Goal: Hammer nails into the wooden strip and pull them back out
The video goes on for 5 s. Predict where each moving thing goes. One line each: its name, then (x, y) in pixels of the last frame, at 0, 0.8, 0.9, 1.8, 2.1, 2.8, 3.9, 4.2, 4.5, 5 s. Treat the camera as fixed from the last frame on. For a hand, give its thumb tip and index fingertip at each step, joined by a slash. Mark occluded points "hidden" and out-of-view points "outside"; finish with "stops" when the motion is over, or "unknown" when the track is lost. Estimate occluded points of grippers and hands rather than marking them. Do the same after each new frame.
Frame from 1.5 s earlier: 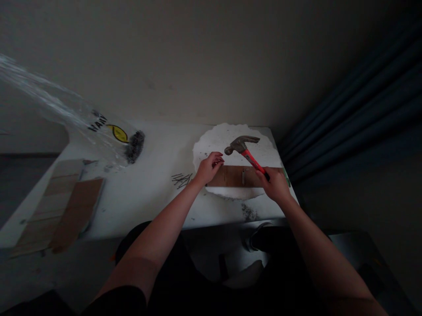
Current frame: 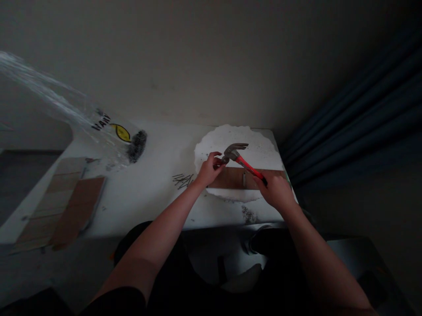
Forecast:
left hand: (224, 166)/(221, 156) (224, 166)/(219, 156) (224, 166)/(219, 157) (223, 166)/(219, 157) (223, 166)/(219, 157) (214, 166)/(215, 153) (224, 166)/(223, 166) (224, 166)/(223, 166) (224, 166)/(223, 166) (218, 168)/(220, 161)

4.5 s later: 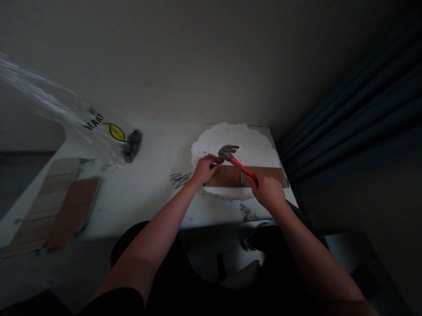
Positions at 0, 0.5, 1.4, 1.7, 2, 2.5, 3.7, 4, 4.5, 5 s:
claw hammer with red and black handle: (241, 166) (240, 167) (241, 169) (240, 171) (240, 171) (257, 160) (250, 165) stops
thin metal nail: hidden hidden hidden hidden hidden hidden hidden (189, 154) (210, 159) (223, 166)
left hand: (221, 164)/(220, 164) (215, 166)/(217, 160) (208, 162)/(214, 157) (205, 160)/(211, 155) (199, 156)/(203, 151) (187, 153)/(188, 149) (181, 168)/(182, 166) (188, 155)/(188, 150) (211, 157)/(212, 159) (223, 165)/(225, 164)
right hand: (250, 178)/(254, 178) (248, 180)/(253, 181) (248, 181)/(252, 182) (246, 182)/(250, 184) (248, 181)/(252, 183) (254, 170)/(256, 169) (247, 177)/(250, 177) (245, 177)/(248, 178) (246, 176)/(247, 179) (249, 174)/(247, 176)

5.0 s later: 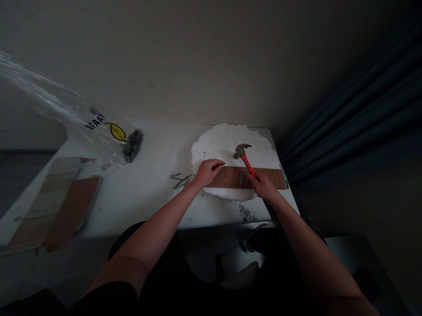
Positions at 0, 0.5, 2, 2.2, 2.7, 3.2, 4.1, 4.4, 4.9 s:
claw hammer with red and black handle: (249, 165) (248, 166) (248, 165) (249, 164) (243, 168) (242, 168) (239, 170) (240, 171) (243, 168)
right hand: (249, 175)/(247, 178) (248, 176)/(247, 178) (248, 175)/(246, 177) (252, 174)/(248, 179) (249, 181)/(247, 188) stops

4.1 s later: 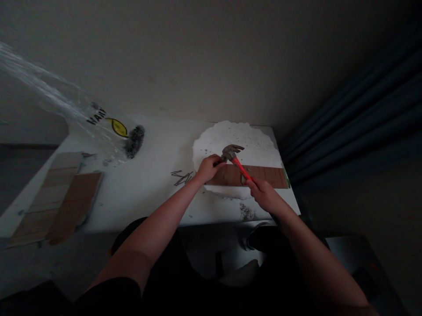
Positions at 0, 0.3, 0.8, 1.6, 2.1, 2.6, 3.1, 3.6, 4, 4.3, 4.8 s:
left hand: (226, 163)/(224, 165) (226, 163)/(225, 164) (226, 163)/(227, 164) (218, 164)/(223, 157) (218, 163)/(222, 157) (217, 163)/(222, 157) (217, 164)/(222, 158) (226, 164)/(224, 164) (226, 164)/(223, 164) (226, 163)/(223, 164) (219, 164)/(221, 157)

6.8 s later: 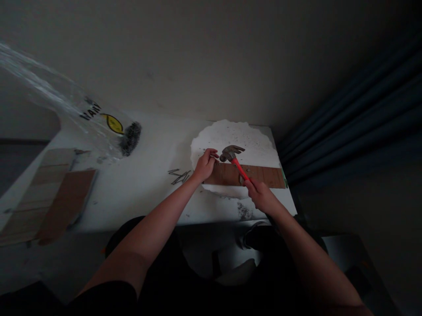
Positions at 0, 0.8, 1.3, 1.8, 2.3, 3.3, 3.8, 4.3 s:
claw hammer with red and black handle: (241, 169) (257, 164) (256, 164) (256, 164) (255, 163) (257, 164) (256, 164) (251, 164)
thin metal nail: hidden hidden hidden (185, 158) (201, 153) (222, 164) stops
left hand: (213, 158)/(217, 153) (185, 172)/(181, 170) (187, 177)/(185, 178) (184, 160)/(183, 160) (202, 151)/(200, 151) (223, 163)/(223, 163) stops
right hand: (244, 182)/(242, 187) (250, 171)/(254, 174) (250, 170)/(253, 174) (250, 169)/(252, 174) (248, 169)/(252, 174) (250, 169)/(252, 174) (250, 169)/(252, 174) (252, 179)/(253, 183)

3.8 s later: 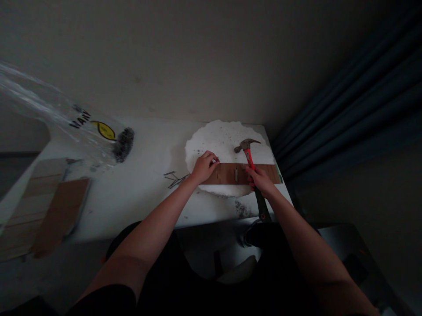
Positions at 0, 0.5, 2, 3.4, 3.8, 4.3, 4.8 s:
claw hammer with red and black handle: (251, 162) (245, 162) (237, 164) (236, 166) (236, 169) (236, 166) (238, 164)
right hand: (244, 167)/(247, 172) (247, 176)/(248, 180) (241, 180)/(242, 185) (240, 179)/(238, 185) (241, 177)/(238, 185) (241, 180)/(241, 186) (242, 179)/(241, 183)

